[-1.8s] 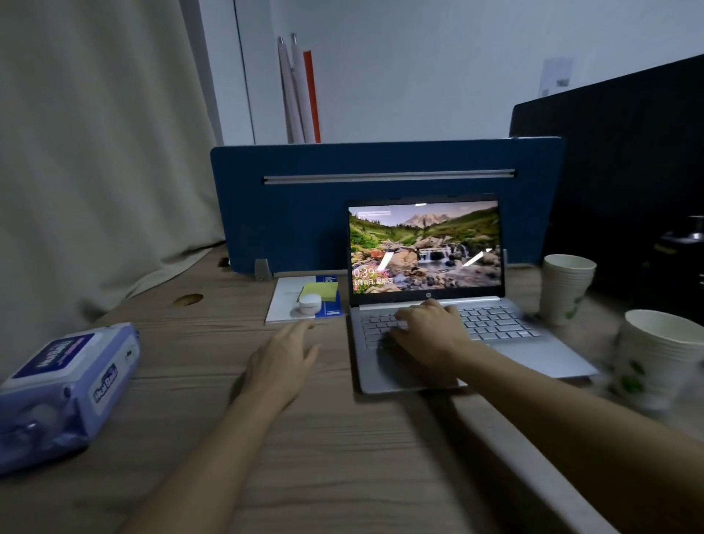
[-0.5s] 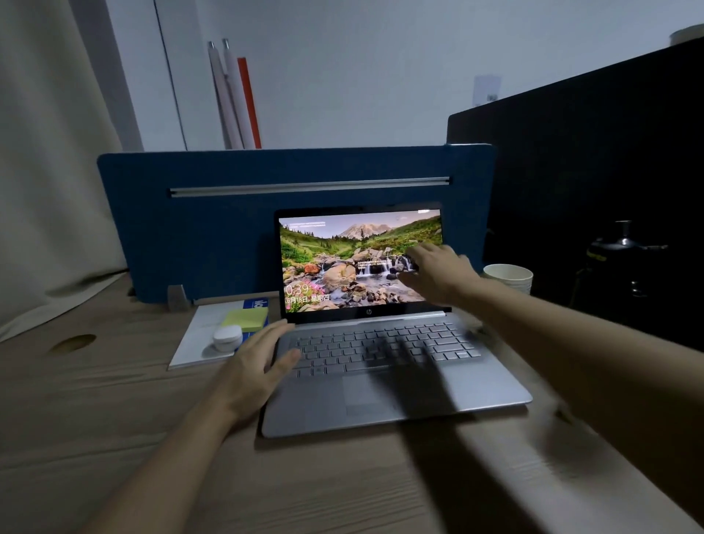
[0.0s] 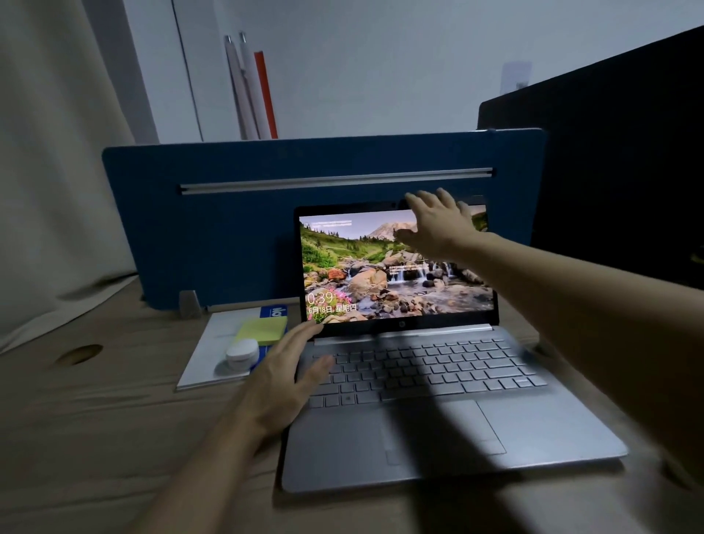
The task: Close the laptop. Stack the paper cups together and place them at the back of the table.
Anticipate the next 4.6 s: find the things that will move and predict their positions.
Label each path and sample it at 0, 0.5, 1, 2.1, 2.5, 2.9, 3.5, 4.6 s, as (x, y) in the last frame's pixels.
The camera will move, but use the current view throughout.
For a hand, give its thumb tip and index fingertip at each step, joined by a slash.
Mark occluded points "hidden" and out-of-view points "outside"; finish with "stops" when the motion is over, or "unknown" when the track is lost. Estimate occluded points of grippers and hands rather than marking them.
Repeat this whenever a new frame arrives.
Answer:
silver HP laptop: (407, 344) (411, 348) (428, 384) (402, 354) (387, 326) (382, 322) stops
stack of white paper cups with green leaves: outside outside outside outside outside outside outside (660, 399)
left hand: (328, 355)/(323, 319) (324, 359)/(319, 325) (305, 433)/(276, 381) (321, 411)/(319, 376) (318, 369)/(313, 348) (318, 358)/(314, 345) (374, 431)/(368, 383) (562, 481)/(515, 401)
right hand: (394, 229)/(406, 193) (402, 233)/(422, 193) (454, 383)/(461, 314) (459, 387)/(445, 364) (436, 353)/(421, 333) (420, 347)/(409, 323) (490, 421)/(488, 375) (669, 460)/(674, 422)

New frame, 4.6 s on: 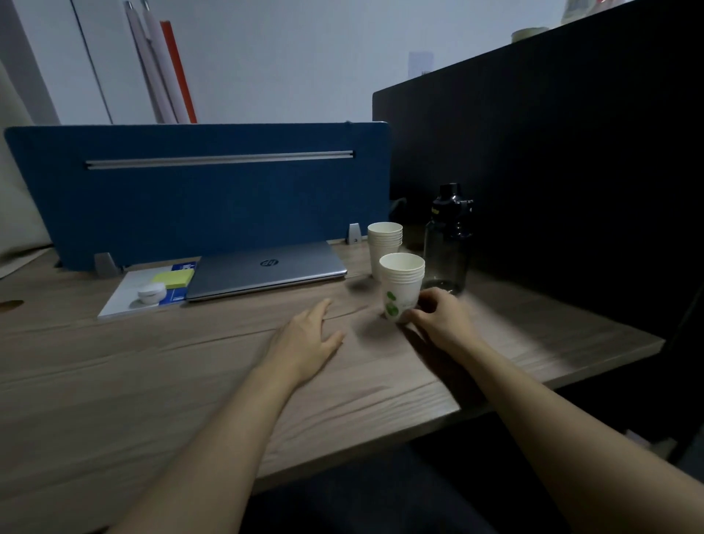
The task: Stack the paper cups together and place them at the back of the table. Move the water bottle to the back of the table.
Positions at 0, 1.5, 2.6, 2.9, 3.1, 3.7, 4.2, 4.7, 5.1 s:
stack of white paper cups with green leaves: (401, 285) (380, 200) (376, 232) (358, 224) (349, 220) (338, 216) stops
stack of white paper cups with green leaves: (384, 246) (384, 246) (376, 254) (358, 244) (350, 240) (339, 235) stops
left hand: (343, 330)/(330, 296) (391, 214)/(371, 202) (329, 275)/(326, 261) (323, 274)/(316, 258) (323, 275)/(312, 258) (322, 275)/(310, 260) (318, 296)/(315, 278) (301, 318)/(300, 299) (295, 304)/(298, 282)
right hand: (402, 315)/(413, 299) (404, 272)/(401, 272) (378, 262)/(388, 257) (359, 254)/(367, 255) (352, 248)/(358, 252) (355, 251)/(353, 253) (409, 284)/(403, 281) (463, 292)/(470, 284) (446, 278)/(465, 266)

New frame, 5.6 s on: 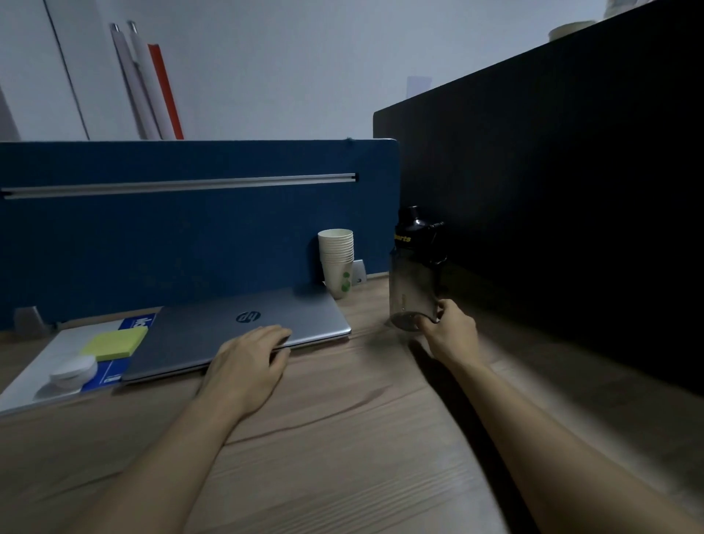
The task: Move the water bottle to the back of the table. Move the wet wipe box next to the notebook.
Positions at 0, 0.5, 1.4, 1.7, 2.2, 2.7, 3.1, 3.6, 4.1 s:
dark translucent water bottle: (414, 273) (383, 255) (375, 252) stops
left hand: (284, 347)/(287, 327) (296, 320)/(295, 322) (283, 334)/(284, 335) (214, 381)/(213, 357) outside outside outside outside (28, 360)/outside
right hand: (416, 315)/(432, 304) (384, 291)/(400, 284) (374, 309)/(381, 305) (339, 348)/(344, 346) (91, 481)/(125, 457) outside outside/(12, 432) (34, 393)/(59, 375) (57, 351)/(81, 353)

